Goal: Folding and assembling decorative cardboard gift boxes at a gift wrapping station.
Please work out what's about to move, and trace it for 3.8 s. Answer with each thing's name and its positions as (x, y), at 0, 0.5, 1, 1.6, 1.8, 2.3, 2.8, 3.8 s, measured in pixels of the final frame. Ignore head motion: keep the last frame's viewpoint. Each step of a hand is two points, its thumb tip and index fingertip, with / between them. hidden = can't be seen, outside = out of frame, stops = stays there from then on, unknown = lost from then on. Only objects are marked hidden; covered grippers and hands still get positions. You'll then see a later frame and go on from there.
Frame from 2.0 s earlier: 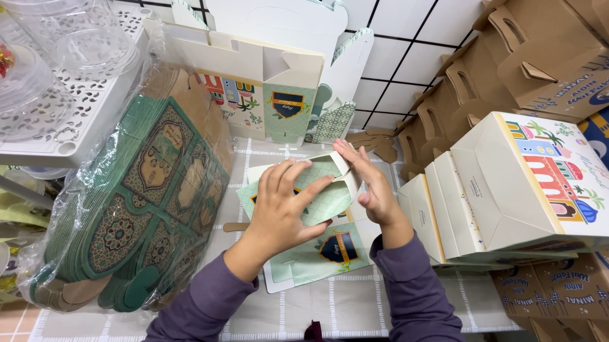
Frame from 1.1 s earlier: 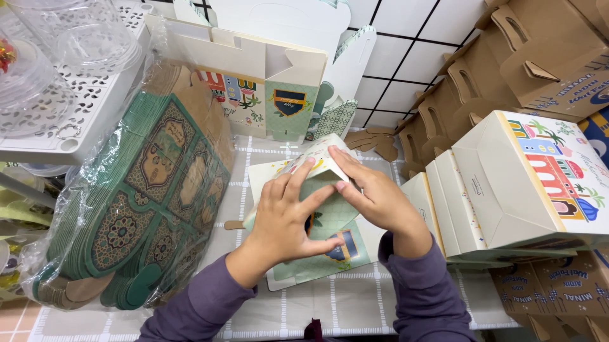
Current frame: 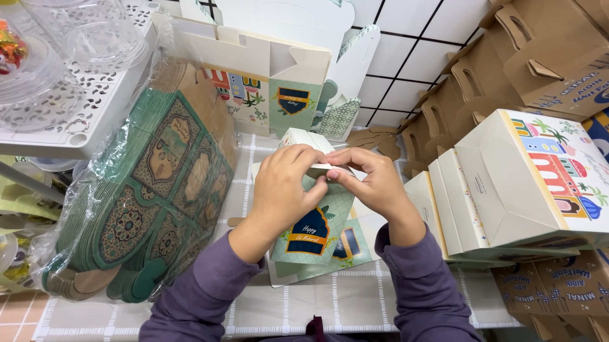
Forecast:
cream and mint Eid Mubarak gift box: (310, 198) (306, 200) (303, 202) (309, 203) (307, 203) (303, 204) (319, 198) (331, 187)
left hand: (323, 178)/(323, 162) (307, 174)/(313, 167) (303, 179)/(308, 170) (304, 182)/(315, 176) (301, 181)/(312, 180) (298, 181)/(308, 181) (318, 202)/(313, 175) (316, 222)/(312, 171)
right hand: (327, 173)/(328, 164) (320, 173)/(320, 166) (314, 176)/(313, 169) (339, 173)/(321, 175) (337, 169)/(323, 177) (337, 170)/(316, 180) (360, 204)/(333, 150) (363, 209)/(365, 167)

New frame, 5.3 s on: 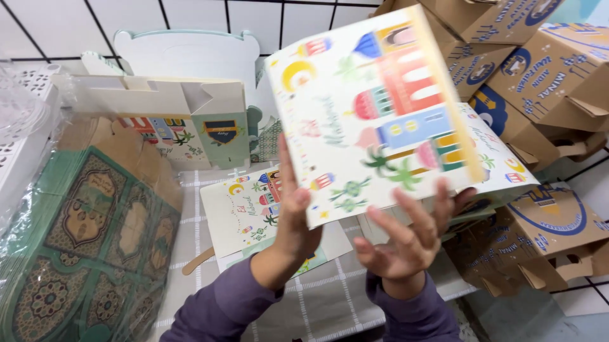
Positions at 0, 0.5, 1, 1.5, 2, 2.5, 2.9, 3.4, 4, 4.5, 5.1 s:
cream and mint Eid Mubarak gift box: (371, 114) (508, 120) (505, 120) (505, 119) (505, 116) (486, 116) stops
cream and mint Eid Mubarak gift box: (257, 219) (257, 219) (257, 219) (257, 219) (257, 219) (272, 223) (265, 225) (261, 223) (261, 225) stops
left hand: (309, 192)/(287, 132) (443, 169)/(433, 135) (447, 210)/(424, 146) (437, 218)/(420, 153) (400, 223)/(387, 165) (257, 215)/(229, 193) (246, 213)/(223, 193) (240, 203)/(226, 188) (236, 204)/(221, 190) (239, 206)/(222, 191) (219, 197)/(198, 189)
right hand: (358, 237)/(370, 218) (454, 160)/(527, 135) (481, 166)/(517, 154) (463, 172)/(546, 158) (484, 214)/(546, 166) (347, 276)/(349, 222) (279, 213)/(287, 191) (278, 211)/(290, 189) (278, 212)/(290, 190) (278, 213)/(290, 191) (297, 201)/(315, 182)

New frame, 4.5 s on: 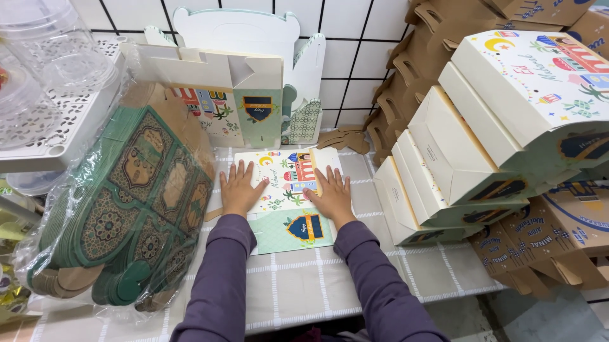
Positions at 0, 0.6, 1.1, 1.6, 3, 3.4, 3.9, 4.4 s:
cream and mint Eid Mubarak gift box: (287, 197) (288, 202) (299, 158) (295, 131) (273, 143) (273, 145) stops
left hand: (267, 178)/(252, 164) (250, 167)/(230, 160) (235, 140)/(211, 121) (242, 127)/(222, 108) (255, 145)/(239, 122) (255, 143)/(236, 121) (240, 149)/(217, 124) (271, 163)/(247, 132)
right hand: (303, 188)/(315, 169) (321, 179)/(341, 163) (369, 147)/(380, 131) (363, 137)/(385, 121) (294, 193)/(301, 148) (297, 200)/(304, 154) (290, 178)/(296, 133) (283, 161)/(298, 130)

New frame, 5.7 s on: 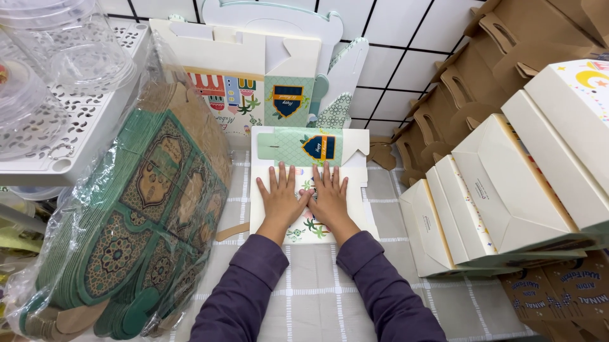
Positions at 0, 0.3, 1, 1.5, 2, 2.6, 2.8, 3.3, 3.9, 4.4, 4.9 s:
cream and mint Eid Mubarak gift box: (306, 185) (307, 211) (309, 213) (310, 213) (309, 214) (310, 213) (311, 213) (308, 213) (302, 212) (307, 207) (314, 207)
left hand: (311, 190)/(292, 169) (308, 205)/(293, 189) (304, 183)/(301, 171) (309, 180)/(301, 167) (309, 180)/(301, 166) (311, 181)/(299, 165) (311, 181)/(299, 165) (296, 199)/(277, 179) (266, 177)/(257, 174) (268, 166)/(263, 149) (271, 176)/(267, 147)
right hand: (308, 194)/(314, 167) (307, 217)/(314, 193) (315, 175)/(320, 163) (315, 176)/(320, 164) (313, 175)/(320, 162) (324, 185)/(343, 172) (325, 190)/(347, 177) (326, 189)/(348, 177) (338, 180)/(344, 173) (339, 177)/(344, 165) (296, 224)/(319, 160)

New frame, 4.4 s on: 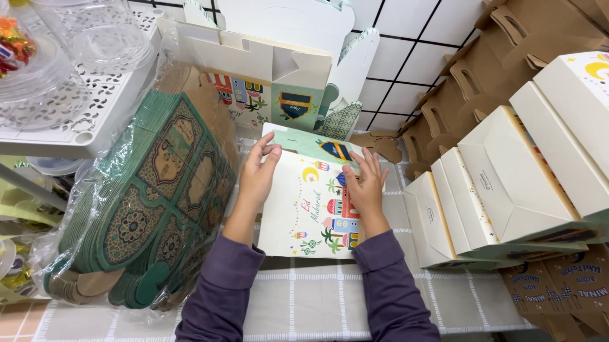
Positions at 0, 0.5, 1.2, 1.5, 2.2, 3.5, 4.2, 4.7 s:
cream and mint Eid Mubarak gift box: (312, 193) (320, 192) (326, 184) (332, 178) (328, 161) (356, 199) (331, 150) (339, 157)
left hand: (276, 150)/(271, 134) (279, 159)/(276, 131) (296, 170)/(293, 132) (311, 182)/(311, 152) (254, 153)/(246, 139) (317, 272)/(317, 151) (291, 223)/(231, 115) (296, 195)/(205, 112)
right hand: (344, 165)/(349, 154) (301, 207)/(326, 145) (305, 206)/(338, 143) (318, 194)/(361, 140) (401, 155)/(412, 139) (365, 227)/(376, 234) (406, 232)/(483, 155) (395, 181)/(397, 176)

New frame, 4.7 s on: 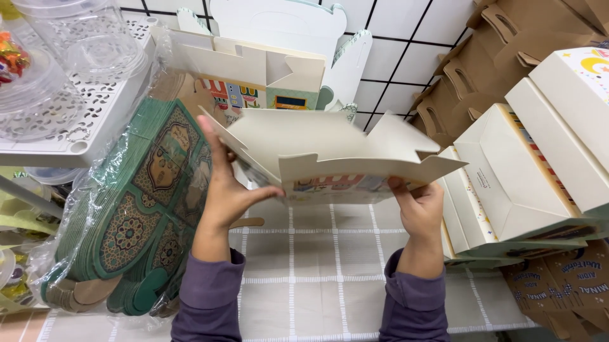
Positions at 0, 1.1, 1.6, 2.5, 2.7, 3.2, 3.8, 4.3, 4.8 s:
cream and mint Eid Mubarak gift box: (333, 160) (324, 155) (315, 154) (331, 178) (338, 179) (333, 174) (333, 176) (330, 175) (328, 173)
left hand: (291, 198)/(198, 119) (246, 153)/(239, 139) (243, 153)/(216, 125) (267, 164)/(267, 127) (271, 220)/(272, 127) (303, 184)/(239, 119) (303, 197)/(245, 120) (296, 184)/(254, 121) (288, 171)/(250, 121)
right hand: (391, 182)/(393, 177) (398, 173)/(406, 156) (390, 176)/(402, 158) (385, 170)/(379, 152) (400, 166)/(381, 160) (389, 166)/(398, 155) (385, 186)/(424, 164) (377, 178)/(415, 144) (369, 173)/(393, 141)

